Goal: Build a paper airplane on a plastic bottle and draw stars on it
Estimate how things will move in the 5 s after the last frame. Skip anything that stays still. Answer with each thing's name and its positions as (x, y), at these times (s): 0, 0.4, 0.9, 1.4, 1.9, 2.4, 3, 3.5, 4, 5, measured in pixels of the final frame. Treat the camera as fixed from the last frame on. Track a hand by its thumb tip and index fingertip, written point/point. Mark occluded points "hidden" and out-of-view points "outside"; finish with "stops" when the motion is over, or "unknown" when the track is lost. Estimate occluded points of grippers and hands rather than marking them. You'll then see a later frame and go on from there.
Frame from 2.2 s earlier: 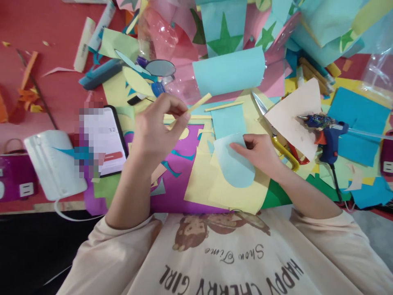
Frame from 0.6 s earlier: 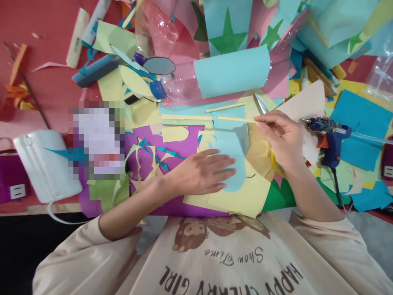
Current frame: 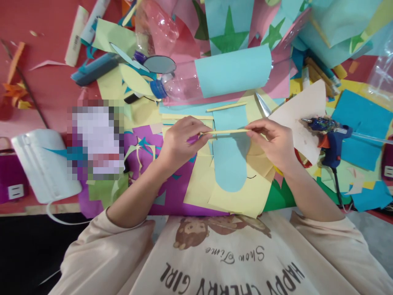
thin yellow paper strip: (227, 132) (228, 136) (228, 138) (228, 139) (228, 141) stops
left hand: (210, 132)/(211, 134) (209, 136)/(209, 139) (208, 138)/(209, 142) (207, 138)/(208, 143) (205, 139)/(207, 144) (205, 141)/(207, 147) (204, 141)/(206, 147) (204, 140)/(206, 147) (204, 140)/(205, 147) (208, 144)/(206, 151)
right hand: (247, 132)/(245, 131) (247, 135)/(243, 136) (247, 138)/(242, 140) (246, 139)/(242, 141) (246, 140)/(242, 142) (246, 141)/(244, 144) (247, 140)/(242, 143) (247, 140)/(243, 143) (247, 139)/(243, 143) (246, 142)/(242, 139)

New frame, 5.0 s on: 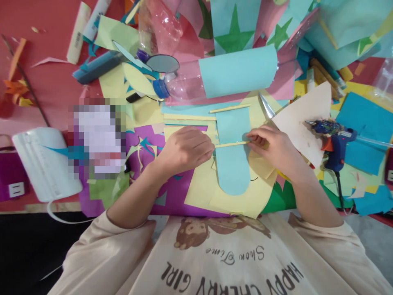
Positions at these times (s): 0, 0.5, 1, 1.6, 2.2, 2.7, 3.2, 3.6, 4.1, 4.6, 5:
thin yellow paper strip: (231, 144) (226, 138) (230, 136) (236, 137) (231, 137) (231, 139) (232, 137) (233, 137) stops
rounded light blue paper wing: (233, 169) (228, 164) (229, 161) (231, 161) (229, 160) (232, 162) (232, 161) (233, 161) (235, 161) stops
left hand: (211, 145)/(208, 152) (208, 142)/(206, 148) (209, 136)/(208, 139) (228, 144)/(223, 122) (232, 141)/(236, 134) (231, 146)/(237, 138) (230, 142)/(235, 134) (229, 142)/(237, 135) (230, 142)/(236, 134) (230, 143)/(239, 132) (229, 145)/(242, 132)
right hand: (249, 144)/(244, 141) (244, 145)/(242, 137) (245, 141)/(247, 131) (236, 139)/(236, 137) (238, 138)/(237, 136) (237, 140)/(237, 138) (238, 138)/(239, 138) stops

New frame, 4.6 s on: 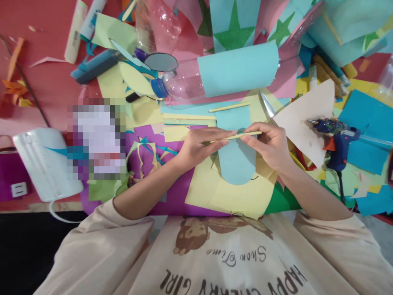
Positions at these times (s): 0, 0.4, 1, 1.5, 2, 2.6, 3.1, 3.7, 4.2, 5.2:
thin yellow paper strip: (236, 136) (236, 136) (233, 137) (225, 135) (224, 132) (228, 141) (229, 142) (231, 136) (227, 140) (227, 132)
rounded light blue paper wing: (237, 161) (237, 162) (231, 161) (224, 161) (222, 159) (228, 165) (229, 165) (231, 162) (228, 166) (231, 160)
left hand: (230, 143)/(240, 132) (229, 145)/(242, 132) (224, 143)/(229, 107) (230, 142)/(223, 108) (228, 141)/(221, 105) (229, 150)/(225, 105) (230, 151)/(227, 106) (223, 146)/(218, 103) (195, 113)/(200, 134) (195, 113)/(184, 140)
right hand: (239, 136)/(243, 138) (238, 136)/(242, 138) (238, 139)/(240, 140) (240, 139)/(233, 131) (266, 122)/(244, 127) (238, 143)/(248, 111) (238, 141)/(248, 114) (240, 137)/(254, 111) (238, 140)/(246, 115) (268, 115)/(264, 118)

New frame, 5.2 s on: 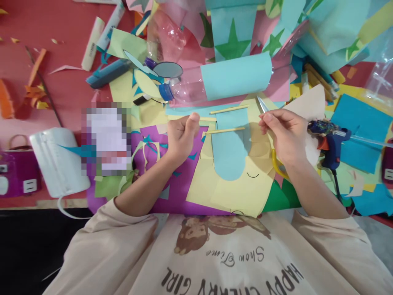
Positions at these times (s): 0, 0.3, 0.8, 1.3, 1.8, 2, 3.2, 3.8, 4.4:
thin yellow paper strip: (226, 130) (226, 130) (226, 130) (203, 128) hidden hidden hidden (169, 127) (169, 127)
rounded light blue paper wing: (230, 156) (230, 156) (230, 157) (204, 155) (158, 148) stops
rounded light blue paper wing with yellow edge: (232, 120) (232, 120) (232, 120) (232, 120) (232, 120) (230, 139) (209, 162) (198, 168) (190, 168)
left hand: (197, 113)/(187, 138) (202, 112)/(194, 125) (209, 129)/(207, 131) (192, 127)/(196, 129) (212, 123)/(221, 114) (216, 119)/(226, 112) (194, 135)/(196, 138) (184, 142)/(185, 141) (211, 132)/(216, 120)
right hand: (263, 115)/(260, 118) (263, 117)/(259, 108) (261, 115)/(254, 109) (261, 116)/(254, 106) (256, 121)/(249, 110) (256, 120)/(251, 108) (239, 151)/(233, 141) (248, 161)/(246, 146) (258, 162)/(253, 162)

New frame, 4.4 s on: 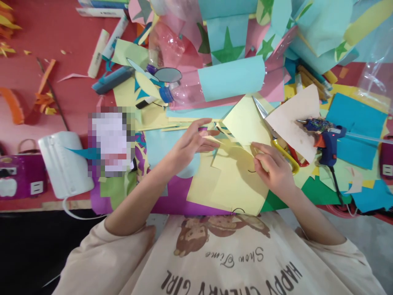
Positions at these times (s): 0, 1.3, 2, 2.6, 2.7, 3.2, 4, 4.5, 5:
square yellow paper sheet: (246, 125) (242, 130) (239, 130) (217, 152) (220, 155) (225, 163) (229, 162) (229, 161) (231, 150)
left hand: (209, 132)/(214, 121) (220, 122)/(221, 117) (221, 128)/(207, 135) (186, 141)/(187, 146) (192, 139)/(193, 144) (209, 135)/(209, 134) (229, 180)/(239, 164) (231, 180)/(234, 165) (197, 146)/(193, 127)
right hand: (256, 160)/(251, 160) (236, 173)/(228, 162) (237, 159)/(244, 126) (250, 145)/(253, 121) (253, 146)/(249, 124) (256, 145)/(256, 134) (251, 134)/(242, 126) (251, 136)/(237, 136) (267, 147)/(266, 139)

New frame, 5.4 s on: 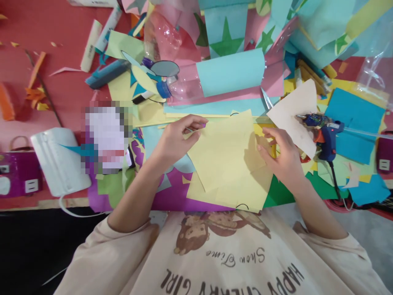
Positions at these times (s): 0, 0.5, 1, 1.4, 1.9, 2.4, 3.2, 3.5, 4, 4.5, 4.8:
thin yellow paper strip: (166, 124) (166, 124) (166, 124) (166, 124) (166, 124) (166, 124) (90, 96) (161, 127) (186, 144) stops
rounded light blue paper wing: (152, 143) (152, 143) (152, 143) (152, 143) (152, 143) (152, 143) (108, 139) (157, 156) (187, 168) stops
rounded light blue paper wing with yellow edge: (184, 161) (184, 161) (184, 161) (184, 161) (184, 161) (184, 161) (121, 132) (178, 157) (213, 167) stops
square yellow paper sheet: (226, 152) (233, 153) (232, 161) (232, 163) (253, 74) (252, 38) (256, 171) (248, 157) (240, 152) (237, 143) (241, 152)
small yellow paper scrap: (152, 112) (152, 112) (152, 112) (152, 112) (152, 112) (152, 112) (152, 112) (152, 112) (152, 112) (158, 114) (205, 121)
left hand: (199, 132)/(206, 123) (219, 170)/(228, 164) (231, 172)/(238, 162) (230, 172)/(237, 161) (207, 163)/(214, 162) (194, 153)/(202, 144) (90, 114)/(89, 98) (160, 133)/(166, 126) (154, 129)/(154, 121) (154, 126)/(151, 126) (198, 113)/(201, 111)
right hand: (260, 146)/(260, 132) (252, 128)/(242, 126) (246, 138)/(231, 130) (248, 143)/(235, 137) (297, 86)/(313, 82) (274, 95)/(278, 85) (276, 156)/(272, 155) (276, 144)/(272, 141) (260, 147)/(252, 137) (235, 151)/(227, 138) (227, 133)/(224, 131)

